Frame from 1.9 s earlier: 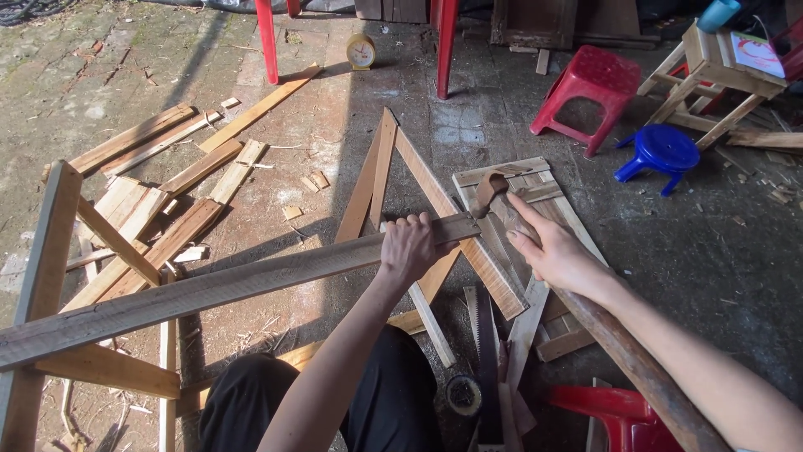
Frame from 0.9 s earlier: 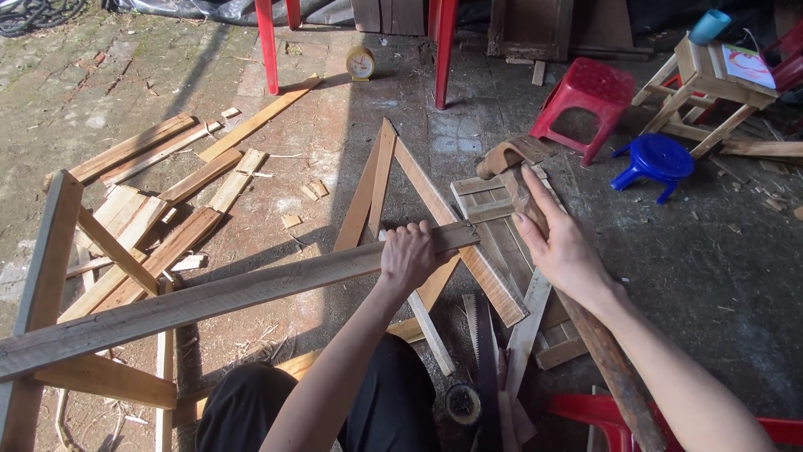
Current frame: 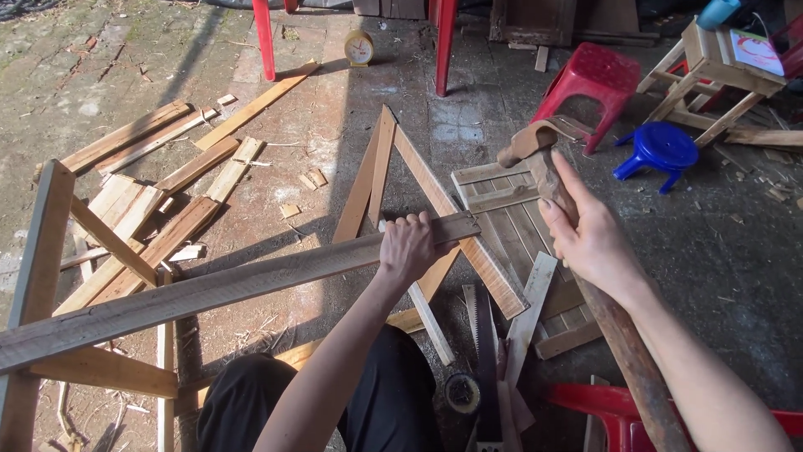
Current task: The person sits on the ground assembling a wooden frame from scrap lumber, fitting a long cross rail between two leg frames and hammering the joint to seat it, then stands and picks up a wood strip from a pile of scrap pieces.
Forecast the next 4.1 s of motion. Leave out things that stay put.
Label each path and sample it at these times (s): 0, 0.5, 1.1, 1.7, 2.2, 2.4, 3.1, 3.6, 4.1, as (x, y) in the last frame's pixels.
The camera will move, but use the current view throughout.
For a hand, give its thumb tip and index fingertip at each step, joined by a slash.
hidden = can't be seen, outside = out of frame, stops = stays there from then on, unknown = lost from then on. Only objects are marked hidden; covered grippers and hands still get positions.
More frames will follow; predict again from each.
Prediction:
claw hammer with wooden handle: (600, 286) (595, 300) (590, 310) (605, 280) (604, 282) (574, 324) (600, 280) (594, 278) (567, 314)
right hand: (546, 204)/(555, 157) (535, 216)/(541, 167) (527, 238)/(523, 195) (548, 210)/(566, 143) (564, 220)/(576, 168) (517, 254)/(515, 213) (551, 218)/(565, 148) (550, 200)/(563, 149) (510, 251)/(508, 209)

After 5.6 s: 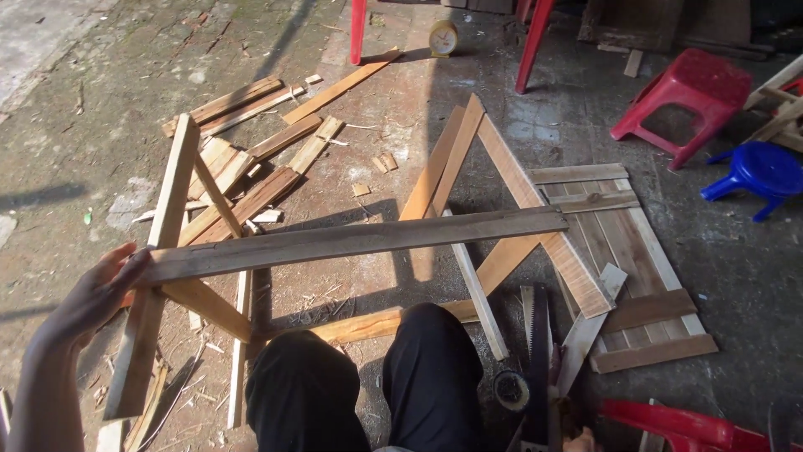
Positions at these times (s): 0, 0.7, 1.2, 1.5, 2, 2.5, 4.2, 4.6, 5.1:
wooden frame with cross rails: (351, 240) (361, 237) (357, 234) (358, 236) (347, 258) (355, 285) (359, 318) (362, 316) (365, 343)
left hand: (144, 258)/(139, 251) (159, 253)/(155, 254) (152, 249)/(147, 250) (151, 248)/(147, 248) (184, 186)/(163, 188) (188, 193)/(188, 207) (137, 204)/(164, 209) (198, 197)/(204, 204) (192, 208)/(194, 213)

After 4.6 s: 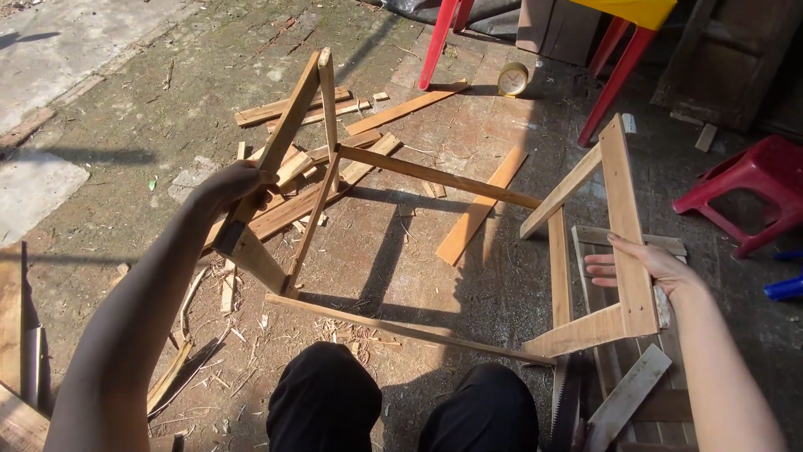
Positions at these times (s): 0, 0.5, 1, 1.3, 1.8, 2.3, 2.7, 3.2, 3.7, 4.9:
wooden frame with cross rails: (408, 330) (408, 359) (404, 323) (401, 320) (403, 324) (406, 326) (404, 321) (401, 318) (400, 320) (407, 326)
left hand: (275, 181)/(278, 189) (269, 190)/(270, 195) (268, 173)/(268, 175) (268, 164)/(270, 158) (261, 181)/(269, 164) (267, 182)/(269, 175) (262, 176)/(262, 167) (261, 175)/(261, 166) (261, 177)/(260, 167) (272, 169)/(278, 116)
right hand: (614, 238)/(603, 248) (641, 270)/(632, 274) (599, 233)/(597, 236) (608, 242)/(601, 246) (605, 220)/(605, 219) (610, 223)/(612, 219) (611, 219)/(615, 215) (610, 217)/(613, 213) (605, 219)/(606, 219) (601, 207)/(615, 201)

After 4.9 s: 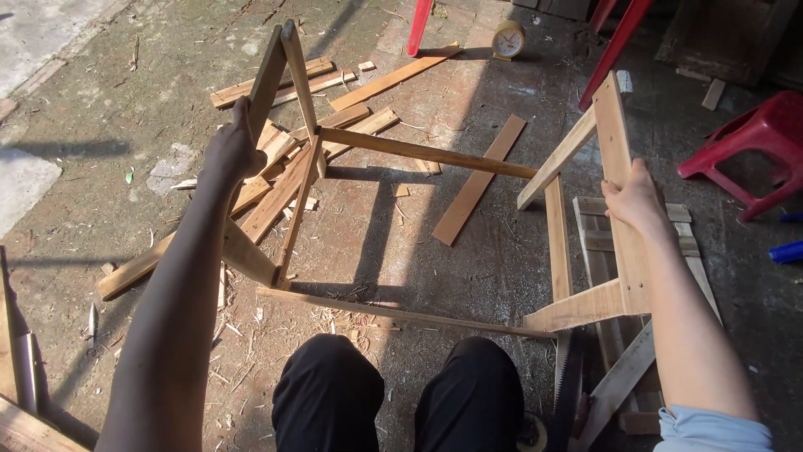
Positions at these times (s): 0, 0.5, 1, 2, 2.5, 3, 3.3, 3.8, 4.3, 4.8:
left hand: (249, 160)/(250, 100) (255, 157)/(251, 98) (250, 153)/(243, 93) (231, 229)/(244, 172) (229, 401)/(232, 385) (196, 422)/(202, 401) (253, 409)/(258, 388) (175, 341)/(172, 315) (245, 252)/(241, 249) (246, 253)/(243, 251)
right hand: (609, 186)/(625, 179) (609, 184)/(627, 177) (618, 181)/(625, 170) (681, 276)/(678, 245) outside/(630, 445) outside outside (615, 333)/(683, 317) (605, 279)/(603, 267) (603, 281)/(601, 273)

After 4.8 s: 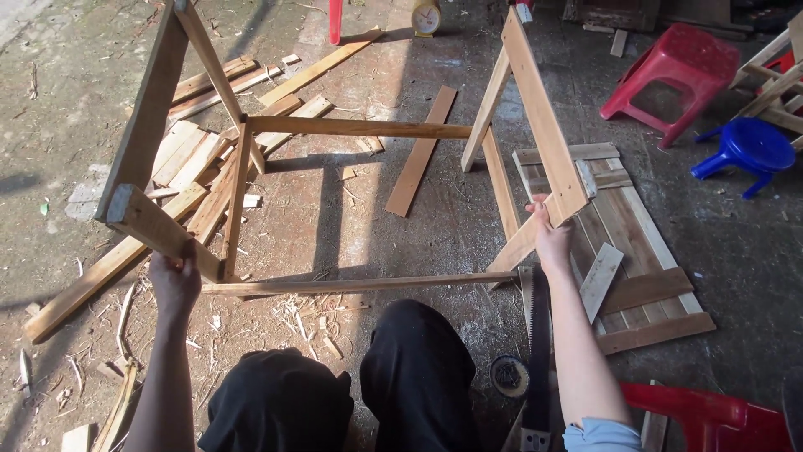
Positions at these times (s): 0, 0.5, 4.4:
left hand: (193, 244)/(190, 244) (199, 242)/(195, 238) (52, 426)/(116, 400)

